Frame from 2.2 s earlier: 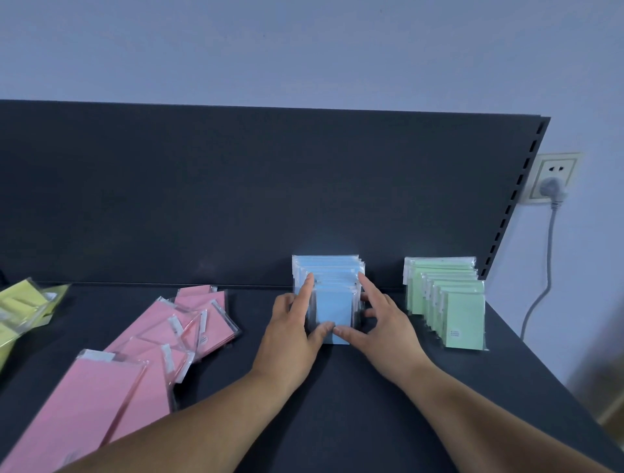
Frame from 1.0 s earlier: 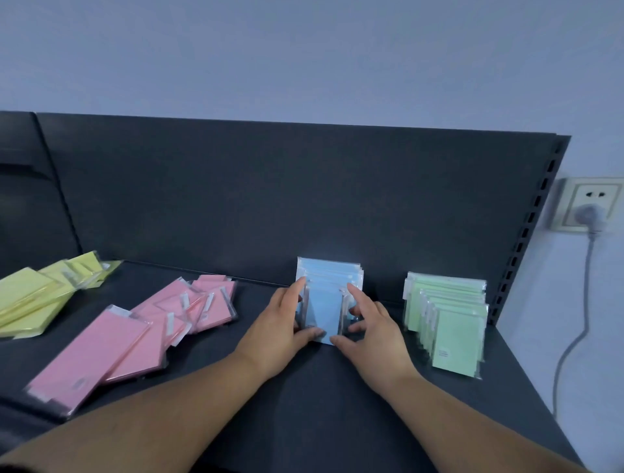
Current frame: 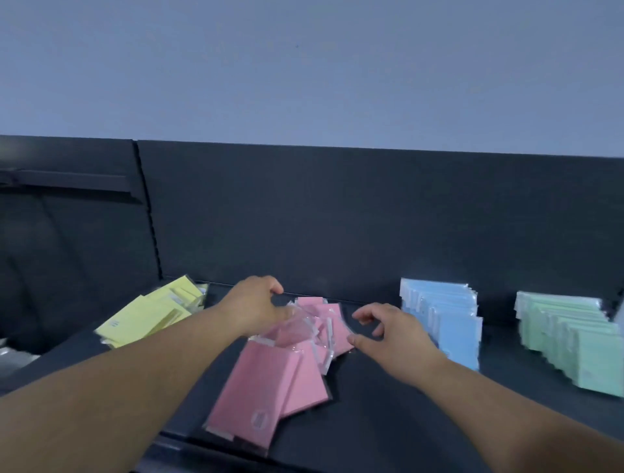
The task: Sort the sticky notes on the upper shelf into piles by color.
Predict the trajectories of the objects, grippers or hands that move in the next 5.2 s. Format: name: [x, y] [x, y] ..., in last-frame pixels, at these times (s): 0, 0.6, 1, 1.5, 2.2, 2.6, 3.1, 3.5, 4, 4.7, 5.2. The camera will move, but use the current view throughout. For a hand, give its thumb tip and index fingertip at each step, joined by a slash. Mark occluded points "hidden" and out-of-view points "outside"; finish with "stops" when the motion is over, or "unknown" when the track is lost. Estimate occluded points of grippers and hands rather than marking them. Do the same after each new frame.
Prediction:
pink rectangular sticky note pack: [253, 392] [258, 388] [283, 343] [324, 304] [329, 280] [332, 278] [336, 276] [348, 260] [328, 257] hidden hidden
pink rectangular sticky note pack: hidden hidden hidden [274, 335] [285, 286] [316, 296] [344, 301] [349, 285] [349, 279] hidden hidden
pink rectangular sticky note pack: hidden hidden hidden hidden [262, 352] [262, 352] [275, 347] [292, 312] [310, 291] [342, 300] [343, 286]
pink sticky note pack with hang tab: [311, 304] [311, 304] [311, 304] [311, 304] [311, 304] [311, 304] [311, 304] [311, 304] [311, 304] [301, 307] [295, 276]
pink square sticky note pack: [305, 380] [285, 379] stops
left hand: [294, 308]/[282, 288] [281, 306]/[267, 332] [285, 331]/[284, 300] [270, 321]/[267, 329] [273, 260]/[281, 263] [314, 268]/[313, 266] [277, 342]/[278, 343] [284, 291]/[290, 294] [296, 271]/[288, 252] [287, 314]/[277, 312] [280, 249]/[288, 252]
right hand: [348, 336]/[351, 315] [274, 366]/[290, 336] [291, 320]/[310, 314] [350, 303]/[362, 289] [358, 280]/[346, 284] [337, 282]/[348, 274] [365, 290]/[360, 287] [369, 278]/[370, 271] [339, 289]/[348, 273] [353, 298]/[362, 287] [358, 281]/[362, 271]

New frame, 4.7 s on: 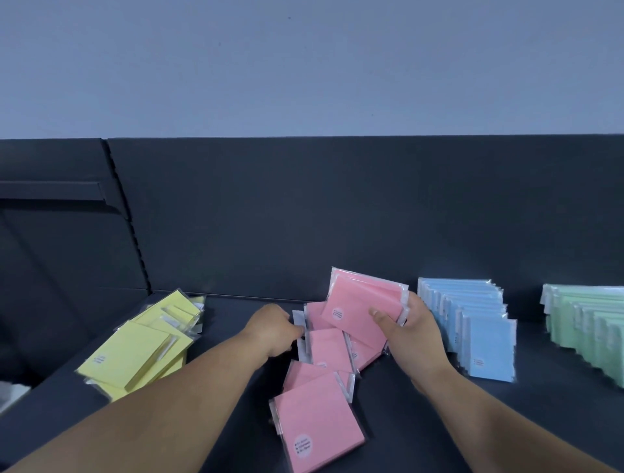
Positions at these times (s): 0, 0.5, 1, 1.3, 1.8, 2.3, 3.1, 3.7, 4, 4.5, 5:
pink rectangular sticky note pack: [363, 310] [365, 296] [338, 307] [345, 310] [344, 325] [364, 286] [353, 296] [328, 294] [329, 291] [326, 289] [326, 286]
pink sticky note pack with hang tab: [314, 317] [309, 282] [329, 261] [336, 264] [338, 291] [360, 259] [346, 273] [326, 274] [329, 271] stops
small pink sticky note pack: [330, 349] [330, 349] [330, 349] [330, 349] [330, 349] [317, 341] [327, 361] stops
left hand: [299, 328]/[290, 328] [289, 257]/[298, 261] [316, 247]/[323, 238] [342, 292]/[335, 258] [342, 300]/[339, 267] [329, 311]/[321, 293] [328, 302]/[322, 286] [317, 298]/[308, 279] [322, 292]/[308, 280] [308, 296]/[307, 278] [300, 290]/[307, 276]
right hand: [374, 306]/[382, 293] [379, 288]/[382, 276] [349, 299]/[353, 289] [354, 304]/[358, 291] [353, 324]/[357, 300] [373, 286]/[380, 269] [363, 299]/[365, 282] [349, 304]/[354, 286] [348, 296]/[354, 290] [354, 300]/[357, 281] [358, 298]/[356, 280]

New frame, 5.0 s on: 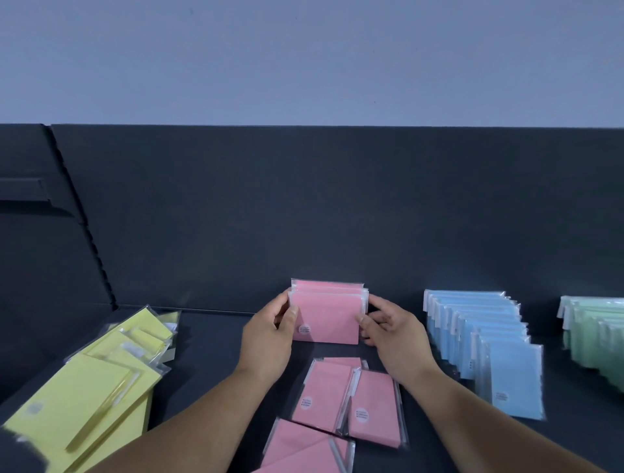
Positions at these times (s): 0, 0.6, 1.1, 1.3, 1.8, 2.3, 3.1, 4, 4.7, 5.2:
pink rectangular sticky note pack: [327, 317] [325, 326] [317, 376] stops
pink square sticky note pack: [304, 461] [304, 461] [304, 461] [304, 461] [304, 461] outside [322, 401] [328, 339] [337, 354] [322, 337]
pink square sticky note pack: [300, 438] [300, 438] [300, 438] [300, 438] [300, 438] [324, 461] outside [316, 405] [286, 322] [290, 355]
small pink sticky note pack: [375, 408] [375, 408] [382, 461] [401, 463] [394, 393] [422, 459] hidden [420, 457] stops
small pink sticky note pack: [323, 395] [323, 395] [322, 393] [328, 393] [337, 328] [374, 393] hidden hidden hidden hidden
left hand: [291, 306]/[298, 289] [301, 310]/[298, 294] [334, 375]/[297, 377] [345, 392]/[302, 396] [331, 323]/[334, 331] outside/[317, 413] [302, 467]/[296, 398] [290, 357]/[300, 339] [258, 311]/[266, 298] [279, 315]/[294, 311]
right hand: [358, 314]/[355, 294] [354, 317]/[358, 297] [349, 389]/[362, 347] [365, 404]/[376, 369] [366, 332]/[370, 329] [383, 393]/[396, 370] [327, 457]/[316, 364] [348, 346]/[342, 342] [350, 354]/[347, 356] [339, 341]/[347, 345]

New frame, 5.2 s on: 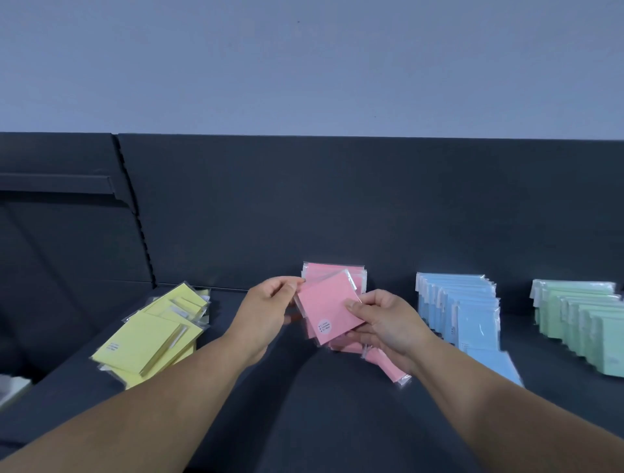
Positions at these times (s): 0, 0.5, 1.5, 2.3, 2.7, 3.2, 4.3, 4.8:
pink square sticky note pack: [330, 306] [297, 303] [330, 301] [331, 298] [332, 285] stops
pink square sticky note pack: [306, 310] [295, 281] [331, 281] [332, 279] hidden hidden hidden hidden
small pink sticky note pack: [390, 366] [390, 366] [390, 366] [390, 366] [415, 366] [396, 352] [328, 318] [327, 312]
small pink sticky note pack: hidden hidden [385, 354] [385, 354] [385, 354] [371, 355] hidden hidden
small pink sticky note pack: hidden [345, 337] [351, 346] [351, 346] [352, 353] [336, 354] [332, 294] [333, 291]
left hand: [296, 284]/[308, 282] [279, 292]/[281, 277] [317, 296]/[310, 282] [337, 301]/[329, 292] [366, 358]/[352, 321] [339, 341]/[335, 327] [323, 316]/[319, 281] [324, 322]/[315, 289]
right hand: [344, 304]/[349, 309] [346, 326]/[346, 313] [347, 306]/[353, 303] [370, 321]/[376, 302] [404, 383]/[391, 322] [389, 365]/[380, 336] [337, 334]/[340, 319] [336, 336]/[350, 307]

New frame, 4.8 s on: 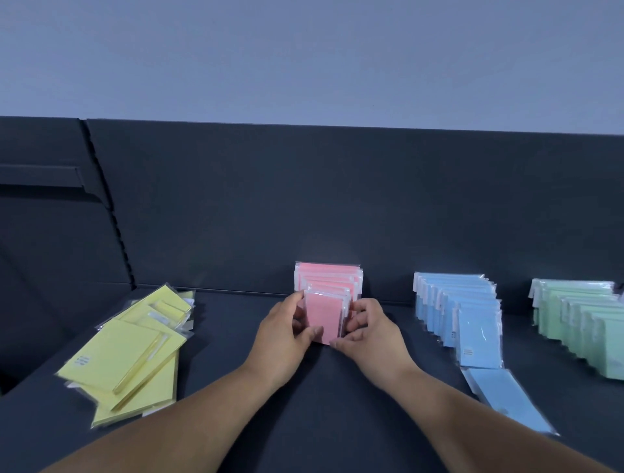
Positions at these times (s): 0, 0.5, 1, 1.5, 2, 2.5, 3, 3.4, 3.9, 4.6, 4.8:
yellow square sticky note pack: [109, 355] [109, 355] [109, 355] [109, 355] [109, 355] [124, 362] [87, 357] [81, 364] [43, 406] stops
yellow square sticky note pack: [144, 395] [144, 395] [144, 395] [144, 395] [144, 395] [143, 393] [132, 395] [127, 391] [145, 345] [113, 367] [113, 367]
yellow rectangular sticky note pack: hidden hidden hidden hidden hidden hidden [145, 304] [148, 296] [146, 271] [171, 297] [185, 297]
yellow rectangular sticky note pack: hidden hidden hidden hidden hidden hidden [104, 385] [117, 381] [123, 362] stops
left hand: [318, 327]/[309, 291] [321, 314]/[308, 277] [321, 312]/[297, 276] [328, 316]/[294, 275] [280, 311]/[246, 282] [136, 312]/[120, 299] [106, 307]/[113, 320] [125, 310]/[125, 316] [122, 266]/[127, 270] [152, 268]/[157, 269] [156, 293]/[160, 281]
right hand: [331, 342]/[346, 310] [327, 329]/[354, 277] [326, 332]/[354, 280] [325, 336]/[356, 280] [340, 316]/[367, 269] [229, 345]/[238, 325] [149, 324]/[175, 323] [174, 317]/[186, 321] [234, 328]/[220, 302] [197, 310]/[212, 295] [208, 292]/[207, 293]

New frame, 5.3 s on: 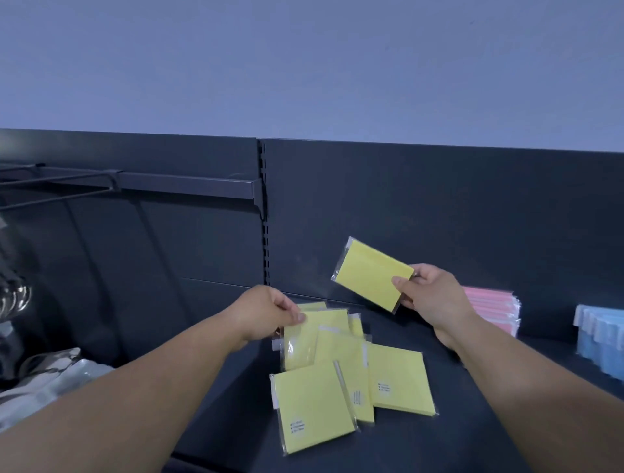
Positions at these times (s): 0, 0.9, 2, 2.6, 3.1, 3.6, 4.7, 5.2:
yellow square sticky note pack: [313, 406] [313, 406] [313, 406] [303, 408] [294, 404] stops
yellow rectangular sticky note pack: [373, 274] hidden [386, 326] [395, 331] hidden hidden [372, 267] [354, 261]
yellow rectangular sticky note pack: [312, 332] [370, 288] [382, 300] [391, 303] [393, 298] [385, 313] [374, 273] [356, 266]
yellow rectangular sticky note pack: [347, 369] [347, 369] [364, 400] [354, 377] [365, 364] [362, 342] [368, 299] [349, 285]
yellow sticky note pack with barcode: [305, 322] [305, 322] [305, 322] [305, 322] hidden hidden [326, 323] [333, 330]
left hand: [306, 318]/[299, 319] [297, 277]/[294, 267] [350, 389]/[335, 307] [353, 377]/[312, 358] [358, 337]/[344, 331] [363, 313]/[354, 294] [295, 308]/[287, 293] [310, 337]/[297, 308]
right hand: [394, 277]/[393, 275] [381, 289]/[394, 294] [396, 294]/[400, 287] [407, 293]/[410, 299] [408, 285]/[422, 304] [369, 326]/[371, 309] [387, 295]/[394, 283] [373, 286]/[376, 277]

